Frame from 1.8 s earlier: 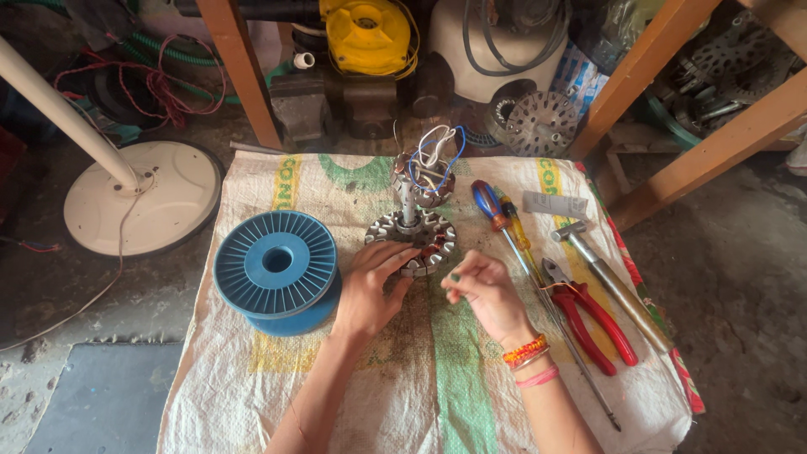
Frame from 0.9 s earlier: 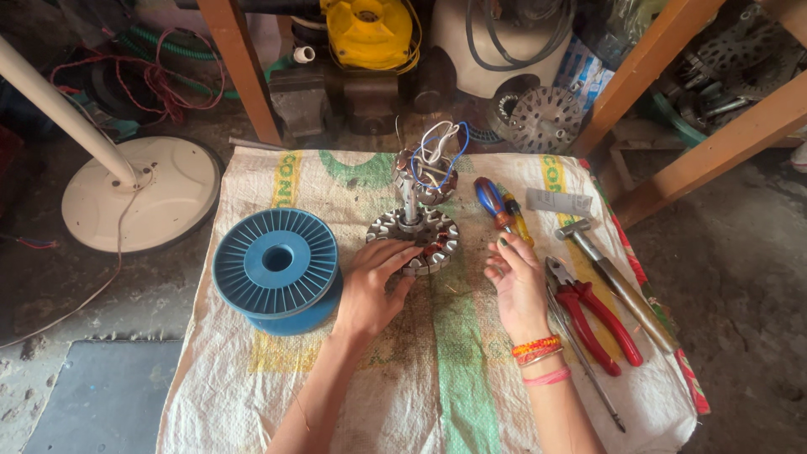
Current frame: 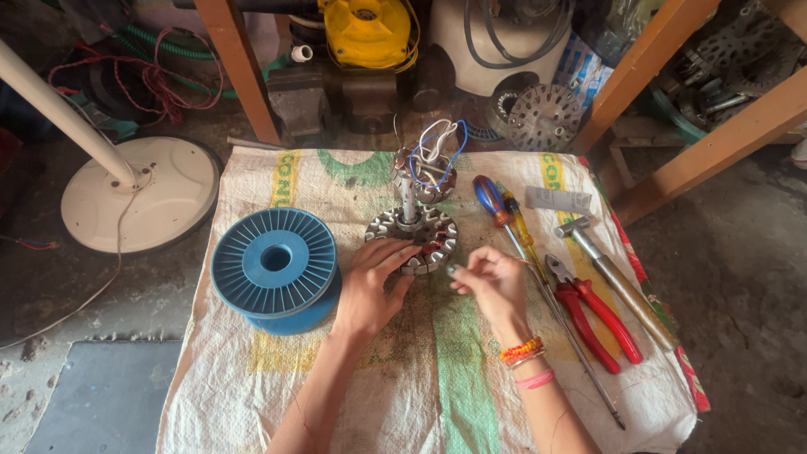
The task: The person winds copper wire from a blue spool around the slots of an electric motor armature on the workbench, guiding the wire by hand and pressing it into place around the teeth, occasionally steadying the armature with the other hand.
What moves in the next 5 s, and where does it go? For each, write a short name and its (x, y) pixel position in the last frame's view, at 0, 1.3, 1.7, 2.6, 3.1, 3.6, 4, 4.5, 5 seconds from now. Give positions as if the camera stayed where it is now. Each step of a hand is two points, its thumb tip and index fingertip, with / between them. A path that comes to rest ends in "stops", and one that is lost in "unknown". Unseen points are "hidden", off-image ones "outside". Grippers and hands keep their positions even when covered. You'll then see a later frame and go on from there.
thin copper wire: (449, 266) (466, 250) (456, 258) (458, 259) (450, 269) (467, 257) (471, 251) (454, 253) (438, 267)
right hand: (458, 269)/(462, 270) (474, 251)/(476, 230) (453, 265)/(447, 253) (464, 263)/(460, 253) (454, 273)/(456, 268) (477, 258)/(484, 253) (492, 253)/(502, 249) (462, 264)/(466, 243) (444, 273)/(437, 267)

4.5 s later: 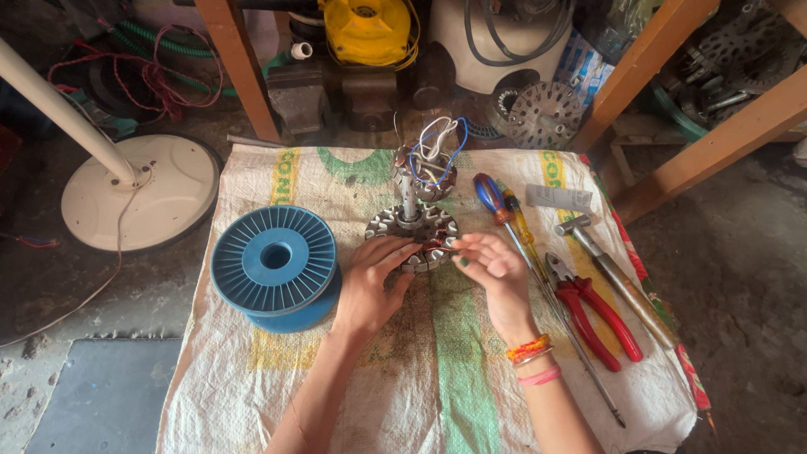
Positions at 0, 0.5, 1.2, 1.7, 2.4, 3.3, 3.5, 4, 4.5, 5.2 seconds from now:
thin copper wire: (454, 251) (438, 265) (479, 250) (464, 249) (439, 266) (477, 248) (478, 252) (479, 248) (465, 246) (442, 265)
right hand: (462, 262)/(466, 241) (445, 272)/(437, 265) (510, 242)/(506, 237) (473, 253)/(471, 236) (446, 271)/(440, 263) (499, 243)/(501, 235) (497, 246)/(500, 236) (507, 246)/(510, 236) (479, 249)/(480, 226) (449, 273)/(445, 266)

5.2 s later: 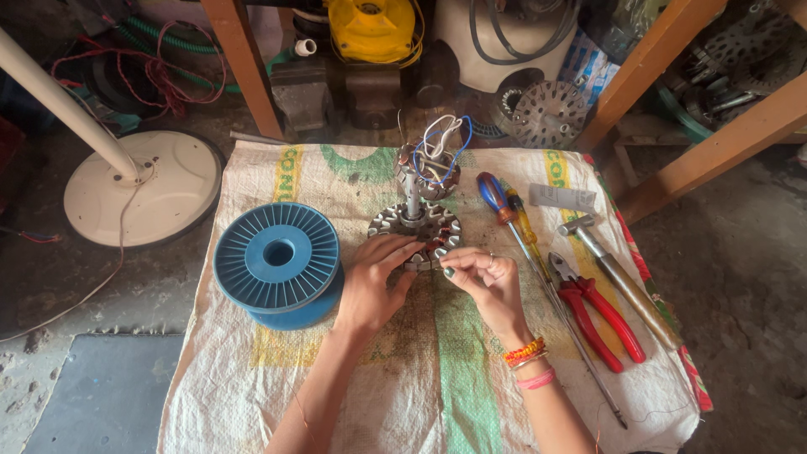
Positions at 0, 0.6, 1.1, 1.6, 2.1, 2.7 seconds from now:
thin copper wire: (444, 264) (481, 247) (492, 247) (451, 249) (449, 258) (440, 267)
right hand: (451, 272)/(447, 265) (495, 245)/(491, 238) (528, 235)/(526, 226) (439, 295)/(441, 242) (451, 267)/(447, 254) (448, 273)/(442, 266)

